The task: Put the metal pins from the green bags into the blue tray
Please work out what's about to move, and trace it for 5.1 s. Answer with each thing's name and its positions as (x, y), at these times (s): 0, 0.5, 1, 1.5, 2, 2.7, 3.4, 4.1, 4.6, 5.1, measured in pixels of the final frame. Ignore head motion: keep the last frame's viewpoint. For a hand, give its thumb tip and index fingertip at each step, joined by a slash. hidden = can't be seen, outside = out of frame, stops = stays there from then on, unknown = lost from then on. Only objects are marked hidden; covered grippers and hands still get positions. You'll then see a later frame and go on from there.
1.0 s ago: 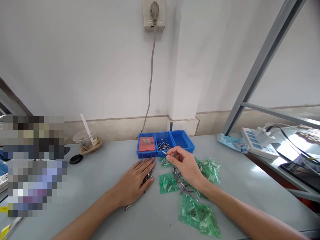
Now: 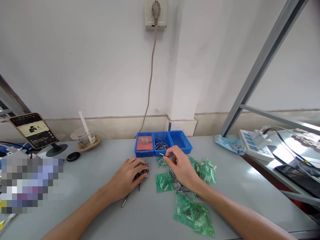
metal pin: (162, 155) (167, 147) hidden hidden hidden hidden hidden hidden hidden hidden
metal pin: hidden hidden hidden hidden hidden hidden hidden hidden (156, 162) (159, 155)
left hand: (146, 173)/(149, 170) (146, 173)/(149, 170) (148, 179)/(148, 163) (147, 175)/(148, 165) (142, 193)/(139, 166) (150, 174)/(151, 163) (149, 176)/(151, 165) stops
right hand: (166, 156)/(167, 158) (169, 147)/(167, 149) (159, 178)/(148, 172) (158, 177)/(151, 173) (159, 177)/(149, 174) (158, 174)/(152, 174) (157, 169)/(152, 168) (160, 166)/(158, 165) (161, 162)/(160, 165) (163, 156)/(160, 156)

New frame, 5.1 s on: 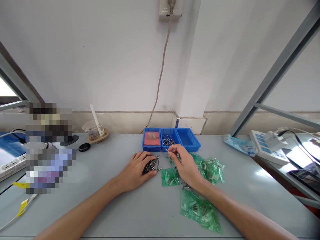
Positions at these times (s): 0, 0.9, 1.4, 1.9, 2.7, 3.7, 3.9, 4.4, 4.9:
metal pin: (167, 151) (174, 143) (173, 145) (174, 143) (174, 144) (173, 145) stops
left hand: (156, 171)/(158, 160) (155, 172)/(157, 159) (155, 175)/(159, 160) (155, 174)/(161, 165) (152, 170)/(155, 167) (149, 167)/(154, 166) (149, 166)/(154, 165) (151, 169)/(154, 164) (152, 170)/(156, 165)
right hand: (172, 152)/(169, 152) (178, 146)/(175, 147) (176, 146)/(175, 151) (176, 145)/(176, 149) (177, 146)/(175, 150) (176, 147)/(175, 152) stops

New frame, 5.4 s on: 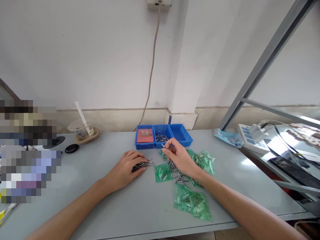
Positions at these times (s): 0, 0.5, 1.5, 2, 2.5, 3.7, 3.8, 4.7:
metal pin: hidden hidden hidden hidden hidden (157, 153) (160, 147) (166, 142)
right hand: (164, 149)/(167, 150) (165, 145)/(163, 150) (163, 148)/(162, 151) (166, 144)/(169, 151) (158, 163)/(154, 163) (165, 151)/(161, 153) (168, 148)/(161, 148) (168, 146)/(167, 146)

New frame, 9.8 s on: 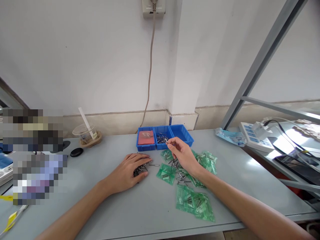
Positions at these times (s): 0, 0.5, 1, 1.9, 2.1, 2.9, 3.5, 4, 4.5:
metal pin: (154, 165) (154, 165) (154, 165) (154, 165) (154, 165) (154, 165) (157, 154) (159, 154) (164, 148)
right hand: (169, 143)/(168, 145) (168, 144)/(166, 148) (167, 145)/(170, 147) (169, 143)/(170, 148) (167, 146)/(171, 149) (159, 160)/(158, 158) (164, 155)/(164, 158) (165, 155)/(165, 155) (169, 146)/(165, 148)

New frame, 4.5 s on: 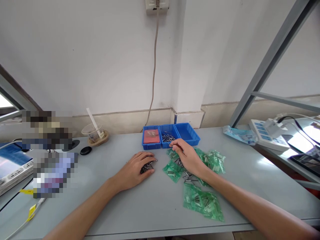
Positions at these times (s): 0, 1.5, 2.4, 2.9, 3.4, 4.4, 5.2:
right hand: (175, 144)/(171, 146) (173, 149)/(172, 149) (175, 145)/(171, 146) (175, 143)/(174, 146) (175, 144)/(175, 147) (174, 142)/(184, 154) (175, 141)/(175, 144)

